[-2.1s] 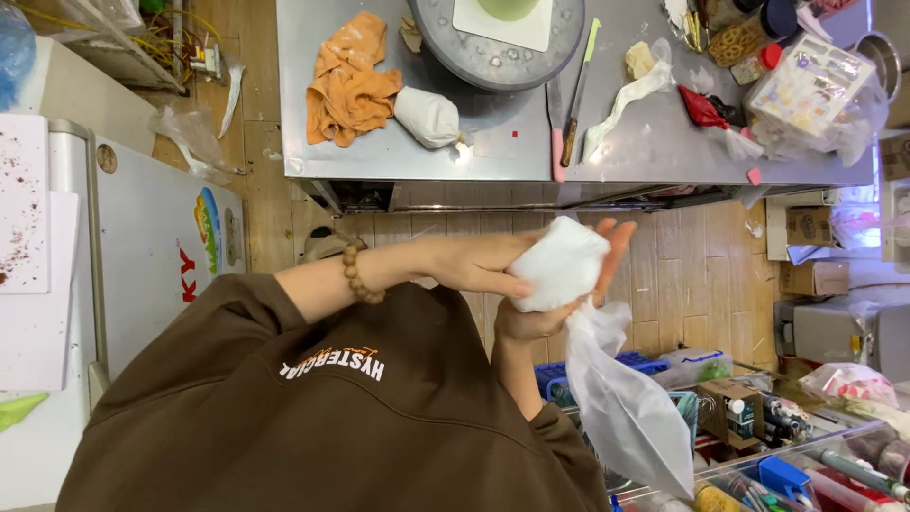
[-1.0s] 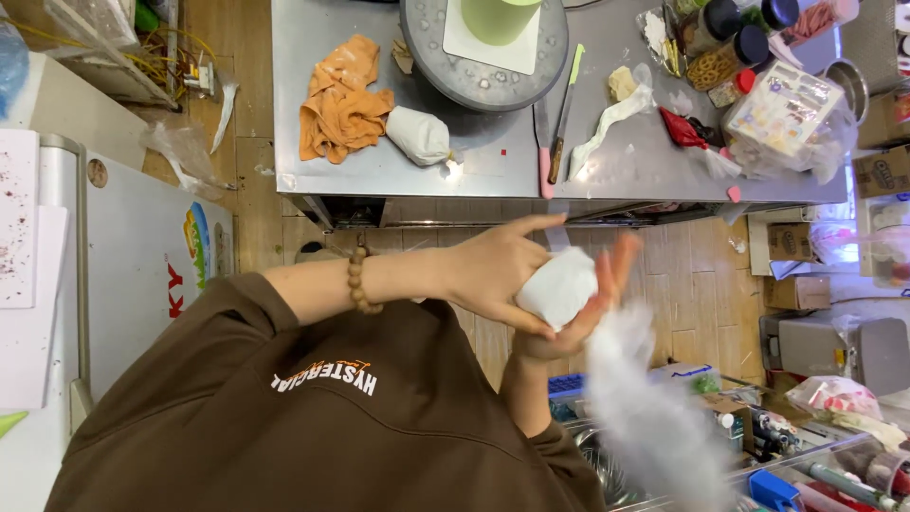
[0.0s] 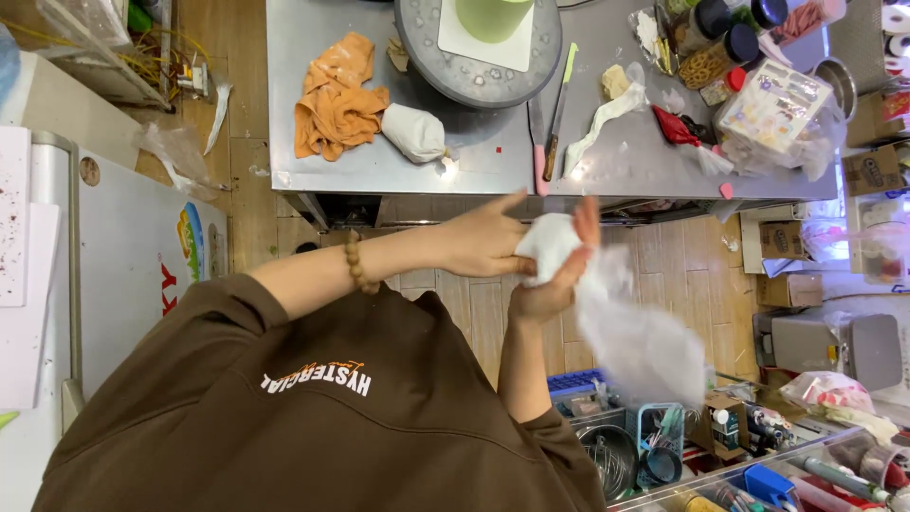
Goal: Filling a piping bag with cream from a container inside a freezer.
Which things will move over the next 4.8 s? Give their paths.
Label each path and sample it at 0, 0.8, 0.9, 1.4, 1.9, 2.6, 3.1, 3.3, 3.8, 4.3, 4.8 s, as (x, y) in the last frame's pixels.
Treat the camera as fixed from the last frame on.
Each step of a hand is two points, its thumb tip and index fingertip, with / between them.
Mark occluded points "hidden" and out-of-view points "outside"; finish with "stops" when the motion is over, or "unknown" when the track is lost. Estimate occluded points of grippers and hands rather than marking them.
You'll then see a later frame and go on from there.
white piping bag with long loose plastic end: (555, 253) (580, 256) (565, 259) (572, 274) (515, 281) (554, 271) (565, 255) (569, 250) (581, 257) (594, 265) (550, 273)
left hand: (540, 277)/(542, 263) (548, 278)/(580, 258) (541, 268)/(560, 263) (537, 293)/(549, 262) (505, 286)/(516, 275) (534, 336)/(534, 304) (543, 325)/(530, 288) (535, 296)/(558, 279) (533, 313)/(568, 277) (541, 335)/(546, 308) (523, 340)/(522, 299)
right hand: (591, 250)/(586, 204) (609, 288)/(633, 240) (595, 272)/(610, 228) (639, 296)/(642, 240) (543, 256)/(538, 231) (592, 266)/(603, 216) (583, 244)/(587, 191) (561, 279)/(607, 241) (583, 277)/(579, 221) (545, 285)/(537, 256) (609, 258)/(588, 231)

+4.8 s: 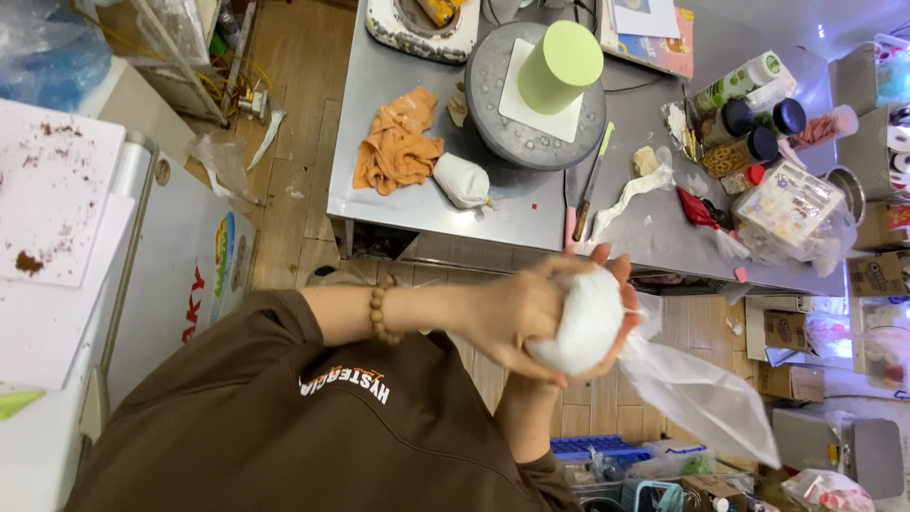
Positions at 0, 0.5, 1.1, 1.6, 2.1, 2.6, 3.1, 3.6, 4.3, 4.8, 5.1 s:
white piping bag with long loose plastic end: (587, 321) (353, 82) outside outside outside (711, 17) (743, 58) (687, 126) (638, 96) (582, 55) (620, 183)
left hand: (557, 382)/(558, 343) (400, 218)/(444, 168) (409, 202)/(428, 153) (404, 137)/(428, 108) (500, 183)/(533, 113) (605, 194)/(626, 143) (607, 229)/(636, 160) (562, 215)/(574, 179) (557, 236)/(563, 185) (503, 215)/(513, 180) (451, 186)/(472, 143)
right hand: (643, 316)/(627, 287) (602, 252)/(557, 263) (517, 188)/(473, 208) (573, 200)/(516, 211) (580, 144)/(554, 114) (662, 178)/(647, 146) (671, 184)/(642, 153) (692, 186)/(661, 213) (626, 188)/(601, 212) (598, 193)/(581, 192) (628, 258)/(614, 243)

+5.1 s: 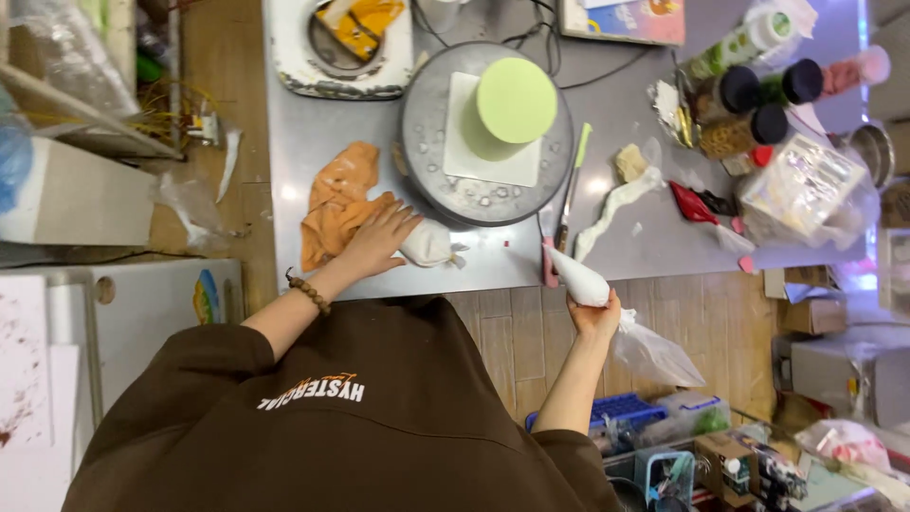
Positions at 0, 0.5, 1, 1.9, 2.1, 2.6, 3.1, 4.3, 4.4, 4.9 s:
white piping bag with long loose plastic end: (582, 280) (637, 256) (597, 146) stops
white piping bag with tied end: (427, 243) (433, 244) (460, 262) (611, 218) (610, 219) (649, 237) (654, 243) (663, 217) (661, 217) (624, 189)
left hand: (407, 264)/(421, 216) (425, 251)/(437, 218) (459, 267)/(467, 236) (543, 242)/(538, 215) (547, 240)/(544, 216) (580, 262)/(578, 256) (586, 270)/(570, 266) (402, 159)/(387, 156) (410, 171)/(404, 177) (416, 181)/(412, 186)
right hand: (615, 288)/(599, 271) (653, 237)/(636, 239) (567, 228)/(579, 215) (700, 193)/(660, 220) (698, 192)/(659, 220) (664, 221)/(636, 175) (715, 204)/(649, 149) (755, 215)/(739, 213) (751, 214)/(738, 220) (721, 198)/(680, 194)

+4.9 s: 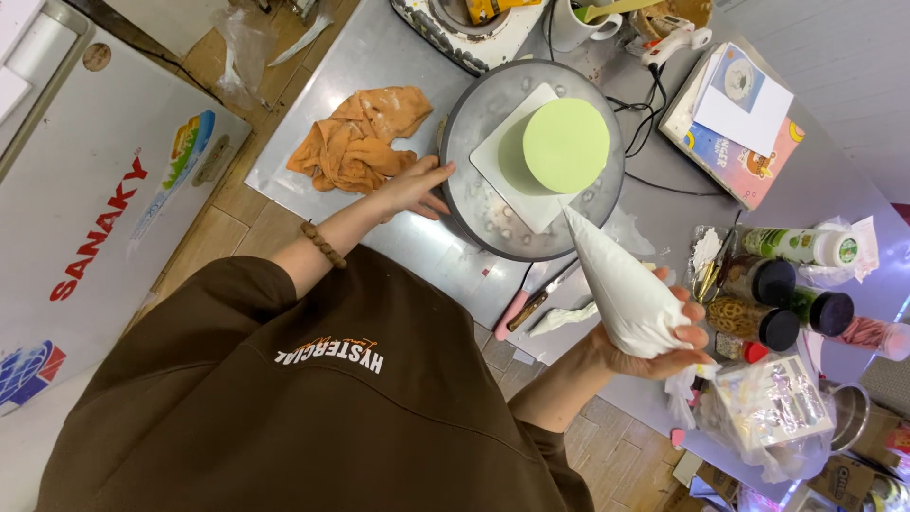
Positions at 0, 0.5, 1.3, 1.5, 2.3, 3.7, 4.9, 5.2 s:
white piping bag with tied end: (628, 296) (616, 273) (612, 273) (615, 273) (623, 268) (631, 282) stops
left hand: (451, 161)/(445, 165) (448, 167)/(441, 165) (448, 180)/(441, 177) (446, 175)/(441, 172) (431, 152)/(434, 172) (412, 130)/(424, 142) (416, 137)/(430, 153) (416, 135)/(431, 155)
right hand: (710, 365)/(676, 335) (691, 335)/(662, 297) (699, 334)/(663, 298) (703, 332)/(665, 300) (718, 322)/(673, 296) (725, 335)/(688, 310) stops

